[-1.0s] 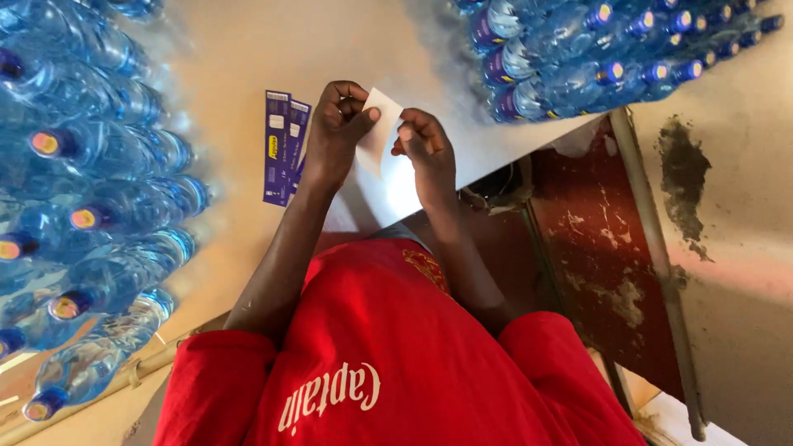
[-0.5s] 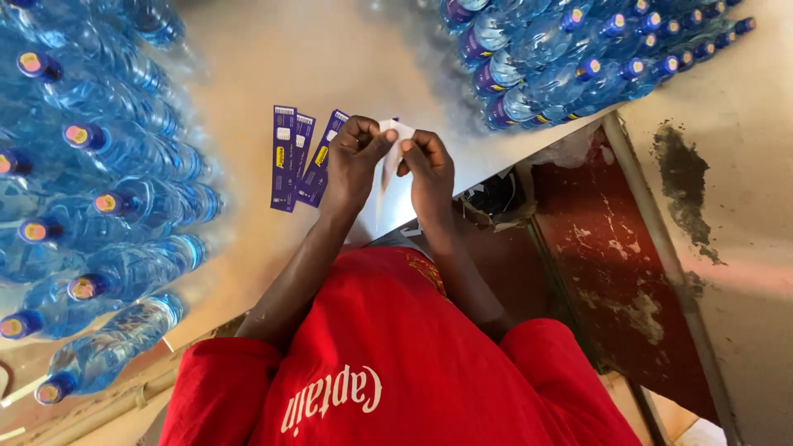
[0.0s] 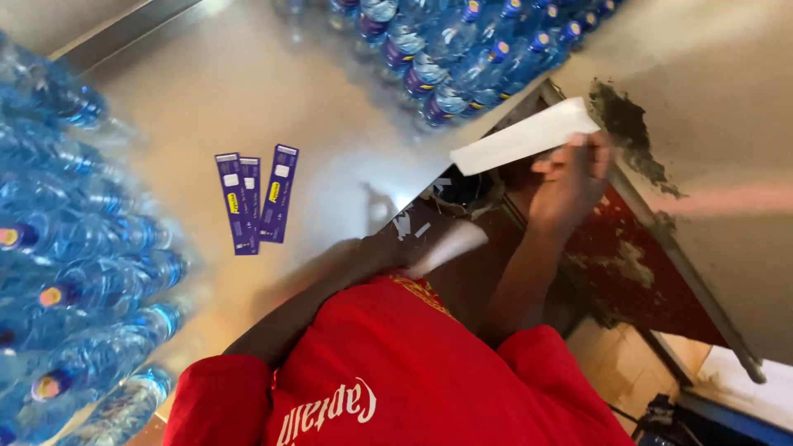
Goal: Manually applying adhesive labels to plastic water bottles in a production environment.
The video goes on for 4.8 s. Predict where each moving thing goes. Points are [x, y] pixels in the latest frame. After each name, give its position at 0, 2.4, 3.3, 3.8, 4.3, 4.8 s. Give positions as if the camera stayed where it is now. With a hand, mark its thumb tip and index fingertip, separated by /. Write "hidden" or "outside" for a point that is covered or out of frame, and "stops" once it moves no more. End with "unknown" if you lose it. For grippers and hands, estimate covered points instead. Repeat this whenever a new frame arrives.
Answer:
purple bottle label: [523, 138] [334, 121] [343, 198] [345, 199] [332, 207] [317, 223]
clear blue water bottle: hidden hidden [341, 160] [343, 163] [333, 174] [310, 185]
right hand: [577, 139]/[575, 137] [385, 115]/[389, 117] [376, 186]/[379, 185] [376, 183]/[379, 183] [354, 190]/[355, 188] [333, 222]/[327, 194]

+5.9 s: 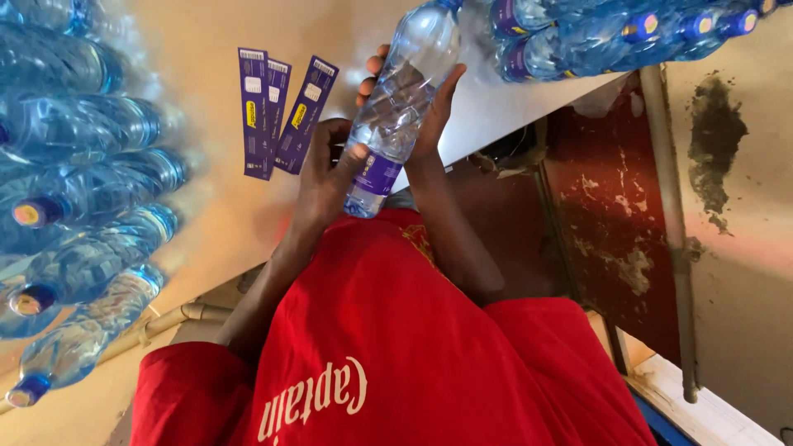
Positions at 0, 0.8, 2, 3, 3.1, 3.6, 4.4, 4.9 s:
purple bottle label: [375, 172] outside hidden hidden hidden hidden hidden hidden
purple bottle label: hidden [297, 101] [291, 104] [333, 142] [343, 130] [541, 116] [494, 176] [436, 146]
clear blue water bottle: [400, 105] outside hidden hidden hidden hidden hidden hidden
left hand: [356, 137]/[352, 130] [261, 118]/[276, 122] [417, 199]/[419, 191] [356, 86]/[346, 70] [373, 102]/[364, 83] [367, 93]/[356, 94] [464, 150]/[466, 125] [388, 95]/[399, 103]
right hand: [463, 63]/[383, 48] outside [329, 65]/[335, 61] [381, 96]/[377, 94] [376, 98]/[370, 100] [569, 111]/[584, 102] [496, 162]/[492, 156] [483, 160]/[476, 157]

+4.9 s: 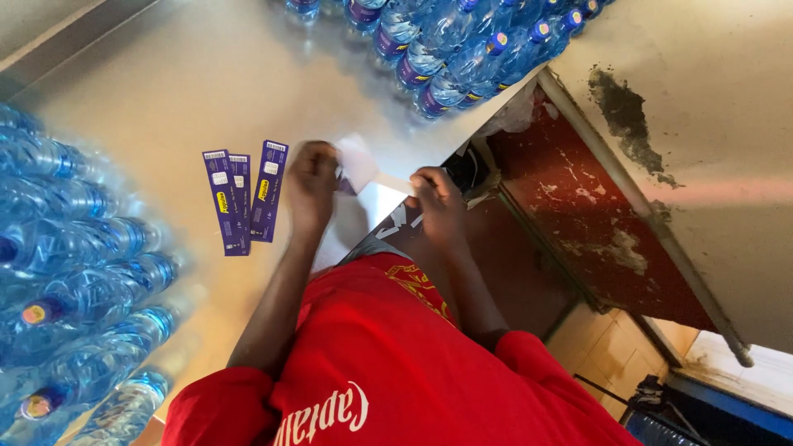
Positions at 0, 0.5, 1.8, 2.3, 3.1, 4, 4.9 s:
purple bottle label: [354, 164] [215, 111] [339, 213] [337, 215] [340, 219] [319, 232] [354, 219]
clear blue water bottle: hidden hidden [297, 197] [339, 172] [342, 183] [317, 192] [356, 165]
left hand: [322, 152]/[332, 156] [257, 167]/[257, 160] [314, 200]/[285, 190] [356, 221]/[323, 188] [334, 205]/[334, 213] [321, 227]/[317, 227] [329, 194]/[338, 193]
right hand: [417, 180]/[411, 180] [398, 218]/[387, 208] [392, 187]/[388, 187] [381, 197]/[378, 202] [379, 205]/[377, 210] [343, 233]/[330, 211] [382, 122]/[322, 131]

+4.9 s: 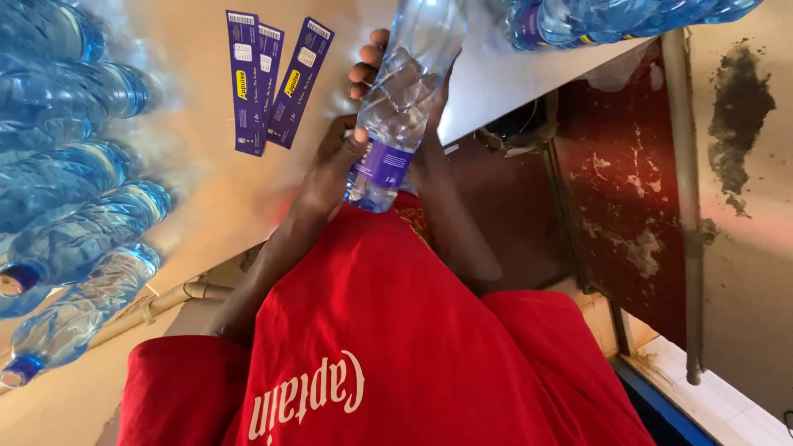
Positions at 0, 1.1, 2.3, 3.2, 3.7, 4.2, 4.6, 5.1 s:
purple bottle label: hidden [276, 82] [319, 105] [605, 105] [462, 153] [292, 81] [237, 68] [310, 152]
clear blue water bottle: hidden hidden hidden hidden hidden hidden [17, 99] [52, 59]
left hand: [362, 130]/[373, 123] [199, 179]/[170, 173] [320, 55]/[325, 54] [382, 115]/[374, 114] [448, 151]/[453, 150] [221, 58]/[225, 71] [308, 153]/[288, 136] [102, 42]/[37, 83]
right hand: [455, 46]/[374, 38] outside [355, 56]/[358, 26] [685, 132]/[690, 124] [482, 151]/[475, 149] [483, 147]/[473, 147] [346, 137]/[343, 112] [357, 148]/[363, 131]

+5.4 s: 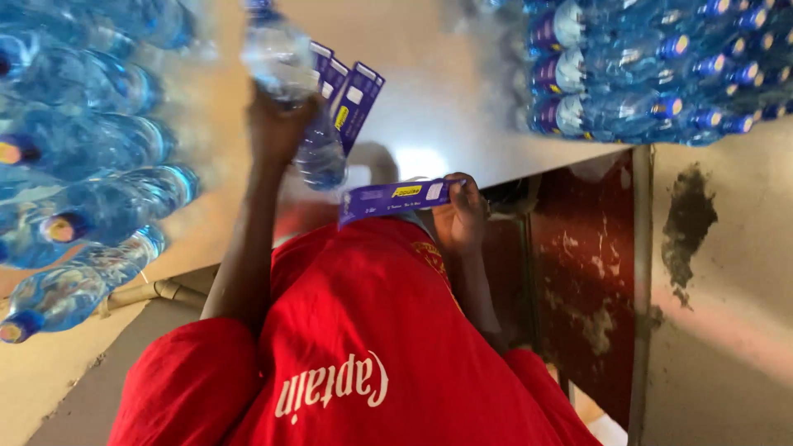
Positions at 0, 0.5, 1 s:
purple bottle label: [399, 197] [384, 169] [385, 172]
clear blue water bottle: [294, 93] [414, 121] [419, 123]
left hand: [317, 100]/[287, 83] [395, 156]/[382, 115] [396, 149]/[385, 146]
right hand: [457, 188]/[450, 180] [433, 173]/[429, 174] [423, 178]/[419, 177]

